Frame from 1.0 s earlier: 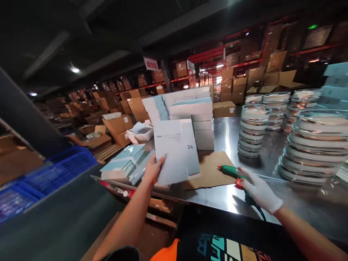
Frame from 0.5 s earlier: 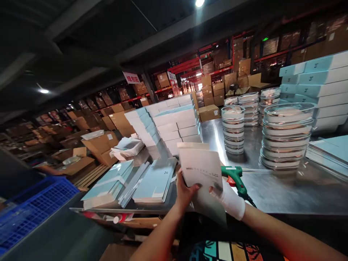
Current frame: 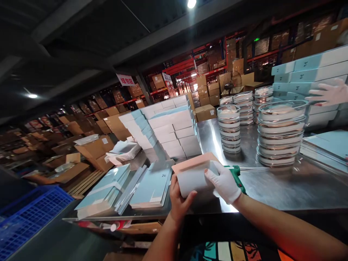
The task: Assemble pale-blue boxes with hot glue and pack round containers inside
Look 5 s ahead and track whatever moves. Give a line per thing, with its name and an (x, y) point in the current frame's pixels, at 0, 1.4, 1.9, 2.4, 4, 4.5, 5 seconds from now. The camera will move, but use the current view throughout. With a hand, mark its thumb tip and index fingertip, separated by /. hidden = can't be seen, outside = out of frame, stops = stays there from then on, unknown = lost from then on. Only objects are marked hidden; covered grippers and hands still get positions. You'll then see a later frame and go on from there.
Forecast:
green hot glue gun: (235, 173) hidden (232, 156) (228, 175) stops
pale-blue cardboard box: (196, 180) (197, 177) (201, 183) (206, 190) (202, 169) (212, 150) (245, 117)
round glass container: (282, 112) (282, 112) (282, 112) (282, 112) (268, 107) (272, 111) (277, 116)
left hand: (193, 190)/(187, 180) (198, 178)/(190, 170) (194, 177)/(187, 170) (190, 175)/(188, 168) (192, 187)/(181, 174) (208, 172)/(206, 162) (240, 140)/(243, 135)

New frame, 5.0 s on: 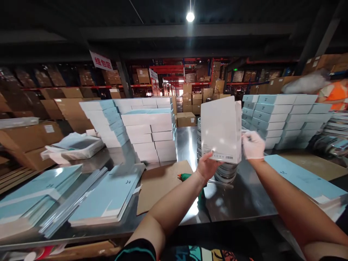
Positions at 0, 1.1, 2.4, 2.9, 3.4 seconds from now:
green hot glue gun: (191, 179) (191, 179) hidden (202, 170) (195, 193)
pale-blue cardboard box: (220, 131) (173, 186) (162, 196) (166, 194) (168, 195)
left hand: (213, 151)/(216, 147) (167, 204)/(157, 183) (156, 194)/(152, 185) (162, 192)/(156, 183) (158, 189)/(158, 181)
right hand: (238, 133)/(240, 138) (183, 185)/(185, 167) unknown

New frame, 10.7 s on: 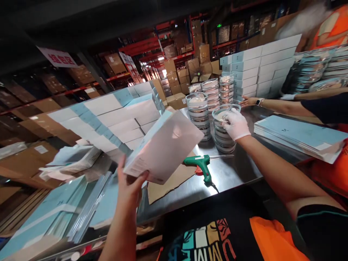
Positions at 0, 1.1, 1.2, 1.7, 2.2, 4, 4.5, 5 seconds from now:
green hot glue gun: (200, 162) (200, 162) (200, 162) (200, 162) (200, 162) hidden (199, 164) (195, 177)
pale-blue cardboard box: (164, 147) (221, 113) (214, 115) (181, 150) (180, 167) (165, 173) (166, 177) (169, 175)
round glass container: (225, 115) (234, 106) (235, 106) (213, 122) hidden hidden hidden hidden
left hand: (145, 168)/(122, 153) (212, 138)/(216, 131) (210, 139)/(213, 132) (178, 173)/(165, 159) (177, 185)/(162, 168) (168, 176)/(159, 170) (151, 175)/(152, 167) (158, 178)/(152, 170)
right hand: (220, 123)/(222, 120) (232, 111)/(233, 115) (236, 107)/(238, 111) (228, 103)/(235, 106) (194, 167)/(195, 145) unknown

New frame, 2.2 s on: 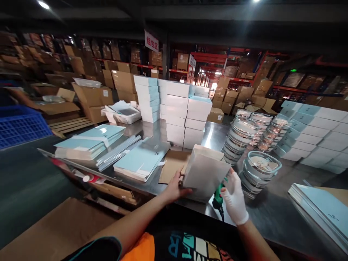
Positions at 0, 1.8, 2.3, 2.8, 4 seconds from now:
green hot glue gun: (219, 194) hidden (219, 184) (216, 193) (216, 193)
pale-blue cardboard box: (204, 174) (195, 171) (192, 175) (194, 175) (211, 85)
left hand: (192, 188)/(185, 164) (198, 175)/(191, 165) (186, 165)/(183, 158) (187, 171)/(182, 161) (159, 162)/(158, 154)

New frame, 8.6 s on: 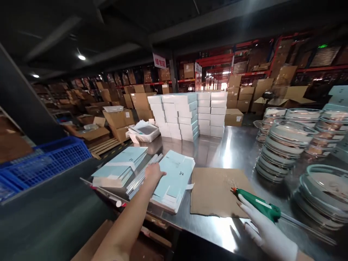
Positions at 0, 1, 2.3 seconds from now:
green hot glue gun: (260, 206) (260, 206) (323, 236)
pale-blue cardboard box: (173, 178) (271, 229) (249, 224)
left hand: (166, 172)/(160, 167) (264, 257)/(233, 203) (241, 213)/(226, 191)
right hand: (244, 223)/(236, 205) outside/(284, 223) (292, 235)/(290, 229)

